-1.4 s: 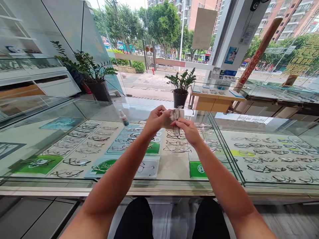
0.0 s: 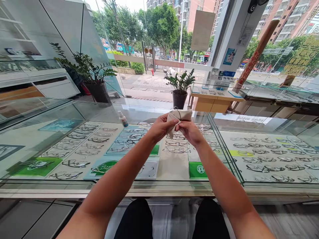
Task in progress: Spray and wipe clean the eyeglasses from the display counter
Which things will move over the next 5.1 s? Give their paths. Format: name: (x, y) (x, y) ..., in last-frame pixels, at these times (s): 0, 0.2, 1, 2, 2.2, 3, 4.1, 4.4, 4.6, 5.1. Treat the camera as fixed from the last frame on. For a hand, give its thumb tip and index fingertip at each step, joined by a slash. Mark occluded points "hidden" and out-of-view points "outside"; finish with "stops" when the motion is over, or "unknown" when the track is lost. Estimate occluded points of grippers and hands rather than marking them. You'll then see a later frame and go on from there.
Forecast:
thin-rimmed eyeglasses: (178, 122) (178, 122) (179, 121) (179, 123) (177, 123) (178, 124) (187, 95) (184, 96) (183, 99) (194, 82)
beige cleaning cloth: (176, 119) (176, 121) (175, 120) (175, 121) (174, 123) (175, 121) (182, 91) (179, 91) (178, 93) (180, 96)
left hand: (180, 120)/(177, 123) (180, 118)/(177, 121) (180, 122)/(178, 119) (181, 123)/(177, 120) (179, 116)/(175, 121) (181, 117)/(177, 120) (183, 79)/(182, 93) (190, 90)/(184, 90) (180, 78)/(179, 92) (175, 77)/(179, 92)
right hand: (179, 124)/(177, 130) (177, 126)/(176, 129) (181, 122)/(180, 129) (179, 124)/(179, 131) (177, 127)/(177, 131) (179, 126)/(178, 127) (188, 95)/(189, 102) (186, 96)/(186, 102) (181, 99)/(182, 104) (200, 81)/(196, 88)

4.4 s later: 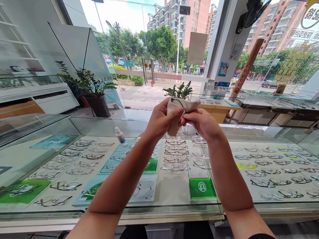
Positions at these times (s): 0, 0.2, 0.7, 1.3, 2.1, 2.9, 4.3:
thin-rimmed eyeglasses: (182, 116) (181, 119) (192, 102) (191, 112) (187, 105) (187, 106) (190, 110)
beige cleaning cloth: (178, 112) (177, 113) (178, 115) (183, 128) (181, 117) (182, 117) (184, 124)
left hand: (188, 112)/(182, 110) (178, 100)/(178, 111) (174, 98)/(178, 110) (189, 111)/(187, 123) (192, 111)/(187, 110) (194, 115)/(188, 110) (193, 116)/(189, 120)
right hand: (185, 115)/(185, 121) (180, 118)/(181, 124) (198, 101)/(194, 107) (188, 102)/(185, 107) (188, 104)/(180, 111) (189, 104)/(184, 111) (194, 103)/(185, 104)

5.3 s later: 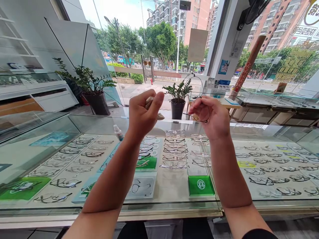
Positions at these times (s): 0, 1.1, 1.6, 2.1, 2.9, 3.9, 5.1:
thin-rimmed eyeglasses: (198, 106) (187, 113) (182, 100) (180, 93) (181, 96) (179, 97) (177, 97)
beige cleaning cloth: (153, 107) (162, 114) (150, 105) (146, 103) (147, 104) (144, 106) (144, 107)
left hand: (165, 92)/(158, 107) (185, 121)/(180, 100) (174, 106)/(162, 85) (174, 107)/(161, 80) (173, 106)/(164, 82) (170, 103)/(165, 86) (175, 113)/(163, 90)
right hand: (204, 95)/(196, 106) (192, 113)/(191, 126) (190, 109)/(196, 89) (189, 105)/(200, 82) (192, 106)/(197, 89) (192, 108)/(196, 92) (191, 109)/(193, 90)

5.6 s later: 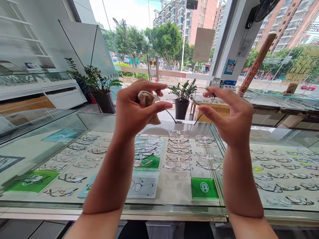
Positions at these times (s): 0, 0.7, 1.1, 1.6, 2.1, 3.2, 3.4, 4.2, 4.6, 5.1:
thin-rimmed eyeglasses: (184, 97) (188, 87) (188, 87) (187, 87) (188, 89) (185, 87) (186, 88) (190, 93) (192, 103) (192, 105)
beige cleaning cloth: (148, 105) (153, 104) (156, 104) (159, 106) (159, 107) (155, 105) (156, 105) (160, 107) (168, 110) (169, 114)
left hand: (173, 104)/(167, 89) (178, 111)/(166, 78) (179, 102)/(164, 75) (178, 100)/(166, 77) (184, 108)/(168, 82) (175, 102)/(159, 76) (176, 103)/(161, 76) (181, 101)/(169, 79) (190, 112)/(183, 93) (188, 113)/(183, 91)
right hand: (198, 106)/(203, 88) (202, 102)/(210, 76) (201, 102)/(207, 78) (200, 102)/(206, 80) (200, 100)/(204, 78) (219, 94)/(211, 88) (221, 94)/(212, 91) (220, 92)/(217, 90) (199, 105)/(196, 105) (196, 108)/(195, 109)

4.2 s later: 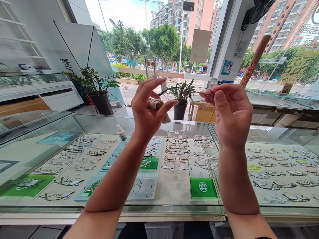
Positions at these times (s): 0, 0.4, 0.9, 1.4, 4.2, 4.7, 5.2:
thin-rimmed eyeglasses: (186, 94) (189, 104) (189, 106) (189, 107) (213, 137) (181, 127) (181, 133)
beige cleaning cloth: (157, 108) (166, 111) (166, 115) (174, 127) (197, 148) (163, 141) (168, 148)
left hand: (178, 102)/(166, 80) (187, 112)/(180, 93) (186, 113)/(180, 91) (193, 110)/(190, 114) (204, 139)/(208, 140) (171, 132)/(176, 128) (177, 138)/(181, 134)
right hand: (216, 93)/(212, 91) (196, 105)/(193, 106) (193, 108)/(192, 110) (191, 107)/(185, 110) (303, 131)/(308, 155) (184, 122)/(195, 134) (181, 132)/(181, 134)

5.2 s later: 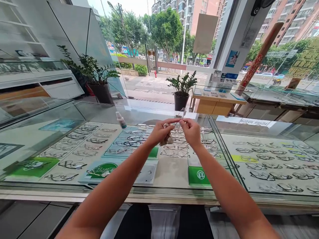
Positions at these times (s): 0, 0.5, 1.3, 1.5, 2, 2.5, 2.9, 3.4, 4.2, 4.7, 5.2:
thin-rimmed eyeglasses: (180, 122) (178, 118) (176, 120) (177, 120) (178, 118) (178, 119) (179, 119) (179, 119) (173, 118) (177, 119) (184, 121)
beige cleaning cloth: (167, 136) (166, 135) (166, 134) (166, 136) (167, 135) (168, 136) (169, 136) (169, 137) (165, 135) (167, 136) (171, 141)
left hand: (176, 126)/(180, 123) (177, 123)/(177, 123) (177, 124)/(177, 123) (178, 124)/(178, 124) (177, 123)/(177, 123) (179, 125)/(179, 125) (180, 125)/(180, 126) (179, 125)/(179, 125) (175, 120)/(175, 120) (177, 123)/(177, 124) (178, 126)/(177, 122)
right hand: (180, 120)/(180, 123) (178, 121)/(176, 123) (177, 124)/(177, 126) (179, 124)/(178, 127) (186, 120)/(191, 110) (181, 123)/(190, 112) (182, 123)/(185, 113) (185, 125)/(184, 112) (178, 127)/(178, 120) (173, 127)/(173, 123) (183, 121)/(181, 117)

